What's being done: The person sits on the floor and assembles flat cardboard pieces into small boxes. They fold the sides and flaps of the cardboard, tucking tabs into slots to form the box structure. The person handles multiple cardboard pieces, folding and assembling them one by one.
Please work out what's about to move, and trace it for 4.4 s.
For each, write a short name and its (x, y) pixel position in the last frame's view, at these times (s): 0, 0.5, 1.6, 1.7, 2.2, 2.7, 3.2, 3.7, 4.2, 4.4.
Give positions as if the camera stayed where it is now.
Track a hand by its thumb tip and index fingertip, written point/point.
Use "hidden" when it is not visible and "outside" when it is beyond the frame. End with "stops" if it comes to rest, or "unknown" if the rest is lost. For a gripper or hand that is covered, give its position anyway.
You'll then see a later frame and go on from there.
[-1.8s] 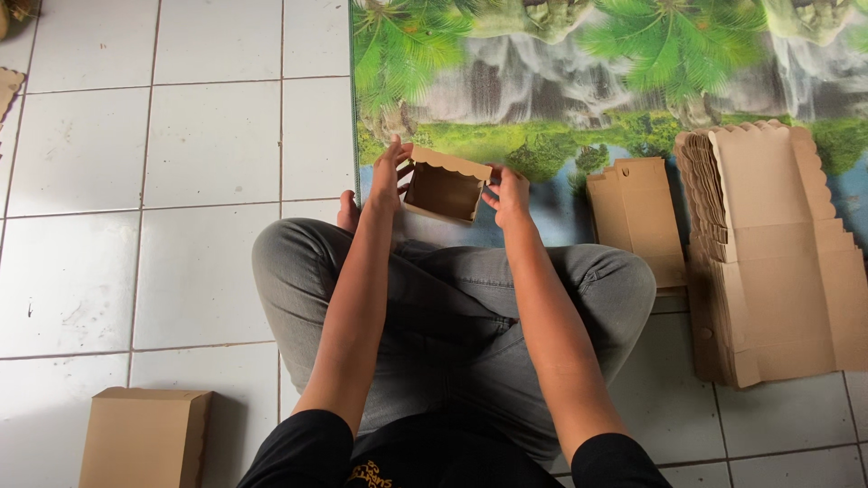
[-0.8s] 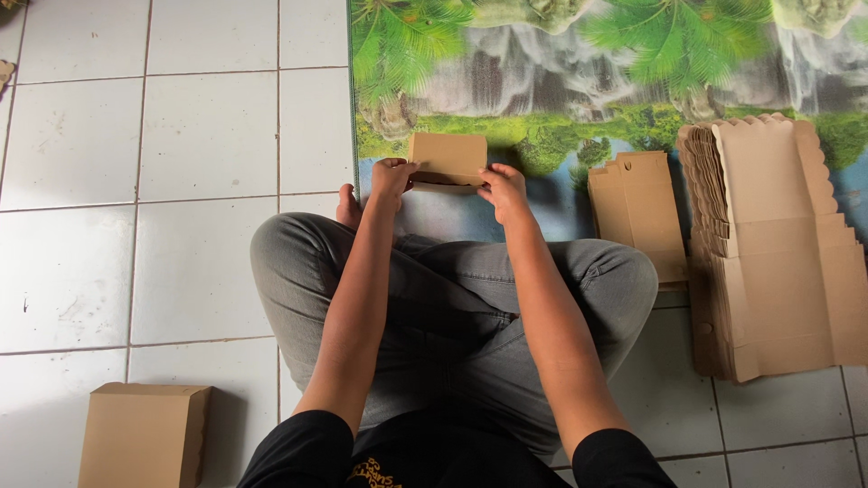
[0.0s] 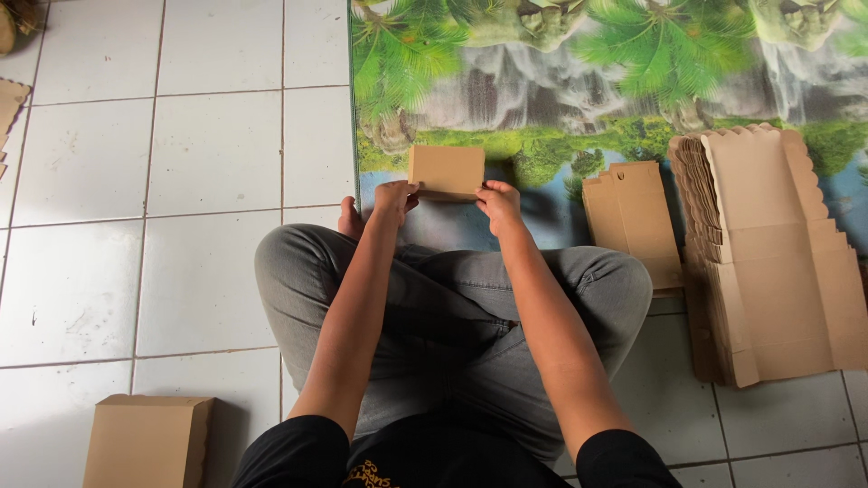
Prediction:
small brown cardboard box: (446, 172) (445, 173) (463, 211) (463, 215) (548, 218) (509, 124) (439, 149) (353, 210) hidden hidden
left hand: (417, 182)/(406, 182) (418, 184)/(405, 182) (432, 234)/(442, 182) (434, 231)/(447, 183) (544, 209)/(527, 169) (479, 134)/(467, 117) (421, 169)/(401, 151) (409, 184)/(391, 166) (466, 203)/(468, 174) (492, 252)/(491, 223)
right hand: (474, 187)/(487, 181) (473, 190)/(483, 188) (488, 231)/(499, 186) (489, 235)/(500, 188) (549, 224)/(563, 227) (533, 144)/(550, 145) (451, 172)/(473, 161) (398, 169)/(407, 157) (498, 194)/(484, 194) (656, 185)/(644, 173)

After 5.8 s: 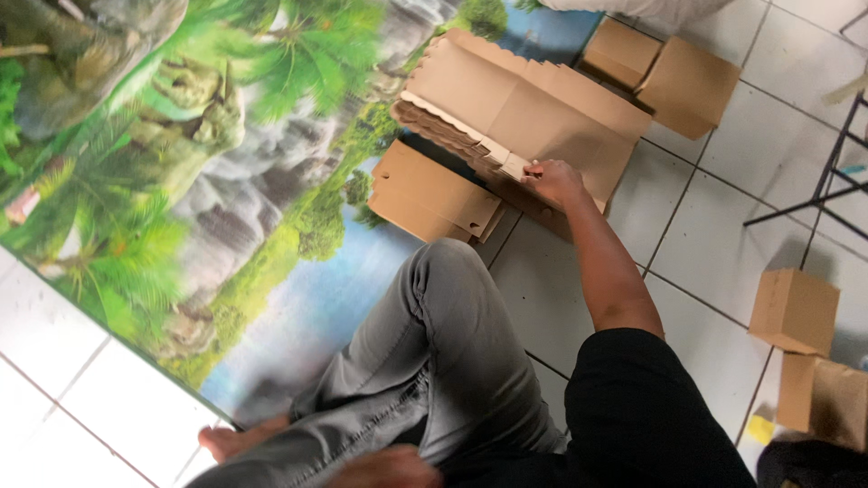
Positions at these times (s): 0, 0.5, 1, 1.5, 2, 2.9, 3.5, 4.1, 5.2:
large scalloped cardboard box blank: (529, 119) (524, 111) (525, 116) (531, 118) (532, 115) (526, 113) (522, 114) (527, 105) (81, 310)
right hand: (523, 176)/(526, 167) (523, 177)/(523, 168) (530, 167)/(534, 174) (518, 185)/(537, 180) (526, 189)/(526, 178) (529, 183)/(528, 176) (529, 178)/(526, 176) (580, 111)/(586, 103) (183, 342)/(164, 329)

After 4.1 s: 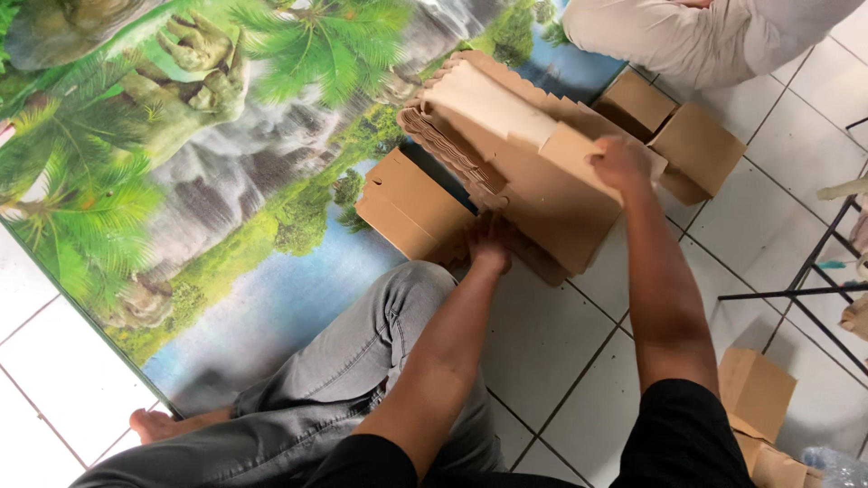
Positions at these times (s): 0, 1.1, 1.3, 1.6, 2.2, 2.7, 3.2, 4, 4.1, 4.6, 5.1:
large scalloped cardboard box blank: (542, 136) (110, 244) (137, 300) (126, 283) (166, 259) (154, 259) (145, 264) (152, 259) stops
left hand: (507, 257)/(512, 220) (90, 336)/(144, 327) (147, 342)/(156, 345) (134, 352)/(64, 339) (231, 351)/(225, 308) (195, 347)/(189, 340) (170, 348)/(120, 346) (186, 335)/(151, 326) (186, 333)/(149, 328) (157, 320)/(147, 322) (185, 330)/(146, 335)
right hand: (593, 153)/(600, 145) (148, 316)/(131, 299) (186, 348)/(180, 334) (261, 337)/(236, 306) (269, 313)/(250, 298) (258, 304)/(269, 303) (249, 278)/(259, 274) (239, 297)/(250, 266) (239, 298)/(254, 266) (178, 370)/(157, 327) (235, 301)/(239, 265)

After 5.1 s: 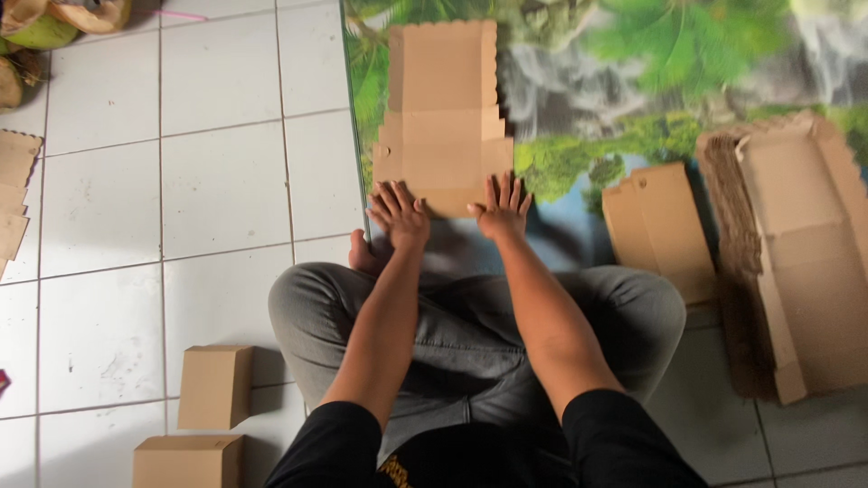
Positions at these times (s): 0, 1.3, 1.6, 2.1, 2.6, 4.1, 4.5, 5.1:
left hand: (422, 201)/(395, 184) (403, 234)/(375, 195) (400, 239)/(375, 193) (459, 238)/(456, 191) (412, 238)/(403, 186) (409, 227)/(399, 192) (401, 230)/(395, 194) (450, 224)/(456, 196)
right hand: (468, 204)/(487, 178) (416, 223)/(420, 187) (469, 202)/(488, 181) (473, 200)/(490, 175) (421, 207)/(437, 179) (422, 218)/(443, 184) (411, 226)/(423, 198) (465, 210)/(480, 186)

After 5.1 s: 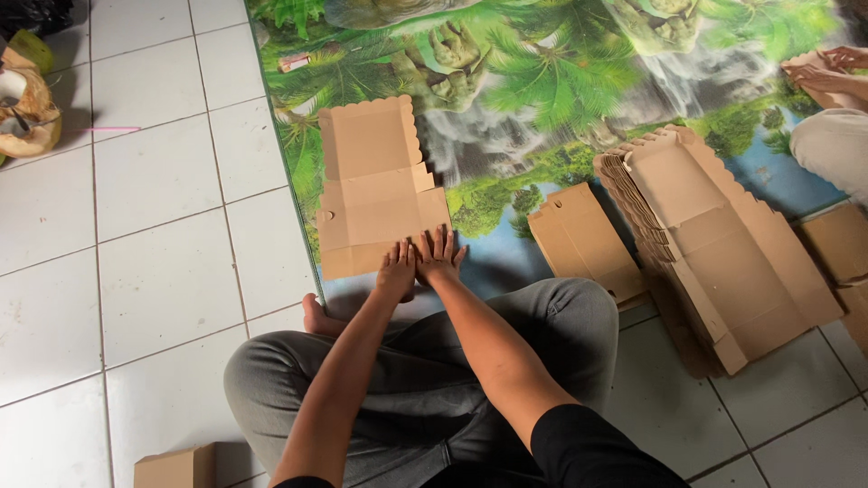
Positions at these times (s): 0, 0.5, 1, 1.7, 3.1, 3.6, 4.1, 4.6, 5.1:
large scalloped cardboard box blank: (380, 188) (379, 186) (379, 185) (393, 195) (390, 211) (391, 205) (407, 248) (422, 263) (417, 271)
left hand: (403, 273)/(403, 246) (363, 297)/(341, 258) (359, 271)/(341, 253) (370, 245)/(366, 229) (351, 199)/(336, 192) (359, 216)/(354, 206) (354, 243)/(364, 230) (372, 247)/(370, 240) (397, 248)/(380, 237)
right hand: (414, 257)/(424, 232) (413, 257)/(422, 233) (355, 292)/(350, 263) (464, 244)/(472, 242) (402, 307)/(413, 287) (435, 244)/(441, 219) (455, 205)/(455, 202) (449, 214)/(456, 208) (458, 233)/(470, 215)

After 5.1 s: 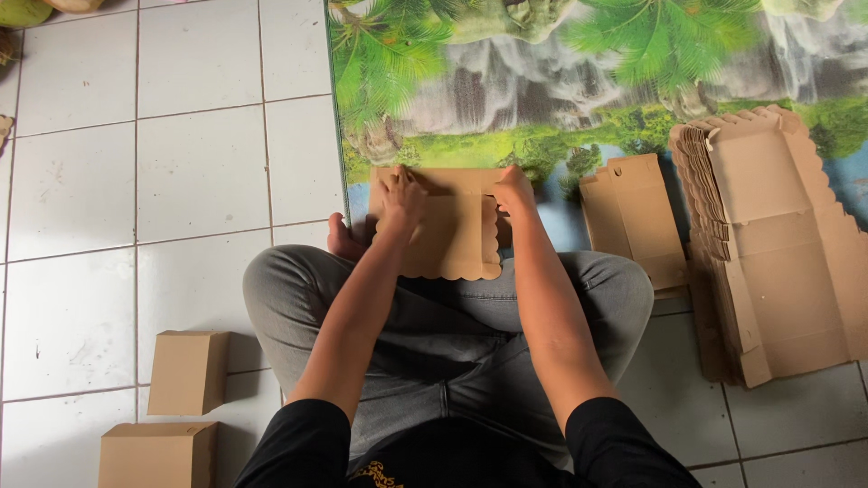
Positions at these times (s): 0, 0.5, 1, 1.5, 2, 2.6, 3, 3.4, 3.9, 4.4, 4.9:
large scalloped cardboard box blank: (441, 221) (437, 202) (427, 194) (423, 208) (422, 197) (419, 206) (430, 211) (430, 215) (426, 217) (428, 214) (437, 215)
left hand: (425, 192)/(409, 177) (443, 180)/(414, 159) (445, 182)/(417, 156) (405, 192)/(368, 173) (381, 184)/(353, 158) (397, 189)/(357, 171) (403, 209)/(366, 178) (411, 195)/(374, 176) (460, 199)/(457, 161) (398, 183)/(379, 160) (392, 189)/(379, 160)
right hand: (493, 189)/(511, 173) (473, 182)/(493, 160) (450, 200)/(471, 167) (445, 179)/(470, 156) (339, 170)/(357, 154) (433, 171)/(460, 149) (349, 179)/(367, 164) (457, 177)/(470, 154) (448, 170)/(469, 154) (447, 172)/(471, 153) (387, 177)/(398, 162)

